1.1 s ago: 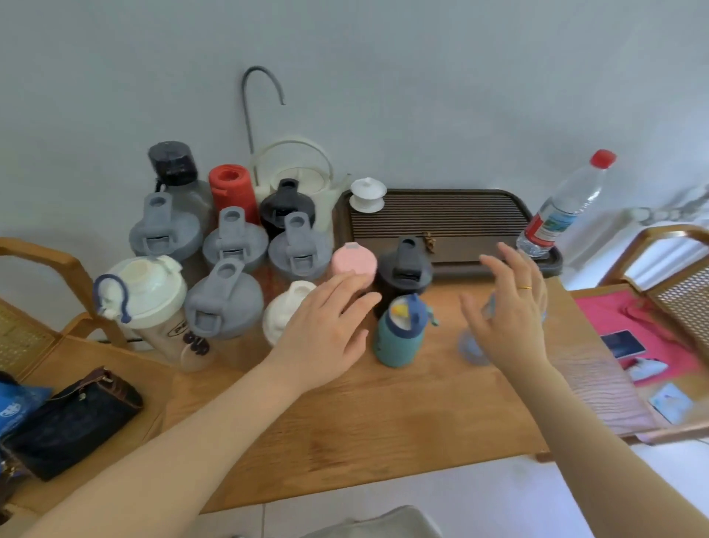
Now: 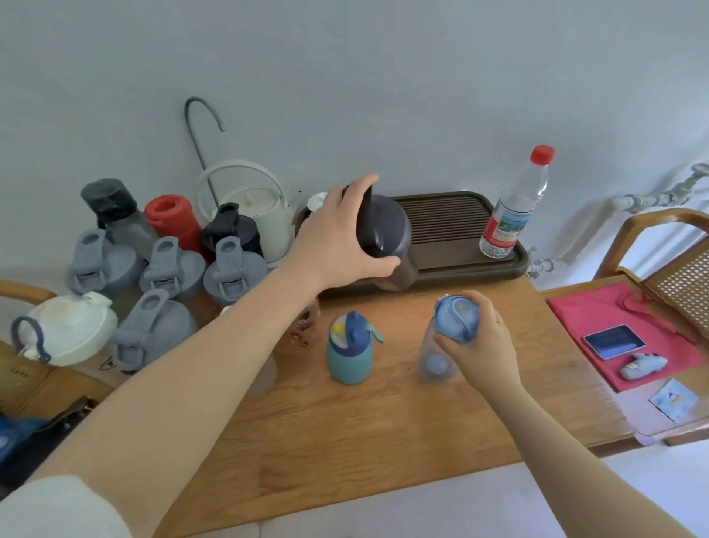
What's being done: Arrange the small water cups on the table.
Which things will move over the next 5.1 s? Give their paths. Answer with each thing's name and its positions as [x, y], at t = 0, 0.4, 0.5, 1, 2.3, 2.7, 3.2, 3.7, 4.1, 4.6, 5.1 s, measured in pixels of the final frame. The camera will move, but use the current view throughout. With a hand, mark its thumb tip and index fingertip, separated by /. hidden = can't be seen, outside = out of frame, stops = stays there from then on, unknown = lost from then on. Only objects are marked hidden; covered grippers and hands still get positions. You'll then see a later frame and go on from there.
black shaker bottle: [387, 238] [247, 418] [197, 453] [85, 476] [308, 347] [309, 349] [309, 342] [311, 337] stops
clear bottle with light blue lid: [448, 336] [350, 356] [294, 384] [200, 440] [356, 289] [365, 291] [365, 291] [339, 285] [337, 290] stops
small bottle with pink lid: [305, 319] [305, 319] [305, 319] [305, 319] [305, 319] [287, 292] [293, 276] stops
small teal bottle with dark blue lid: [351, 348] [351, 348] [351, 348] [351, 348] [351, 348] [351, 348] [351, 348] [351, 348] [351, 348] [358, 345] [368, 346]
left hand: [394, 265]/[373, 180] [259, 450]/[258, 333] [221, 485]/[222, 367] [133, 510]/[130, 393] [321, 397]/[292, 327] [303, 405]/[293, 324] [313, 394]/[289, 320] [315, 365]/[294, 299] [313, 362]/[296, 293] [314, 353]/[296, 288] [314, 354]/[297, 288]
right hand: [433, 334]/[459, 290] [330, 339]/[351, 268] [276, 371]/[291, 296] [184, 445]/[204, 369] [343, 290]/[348, 238] [296, 308]/[274, 264] [329, 275]/[325, 229] [341, 286]/[334, 248] [352, 287]/[360, 248] [358, 355]/[357, 305] [325, 294]/[314, 240]

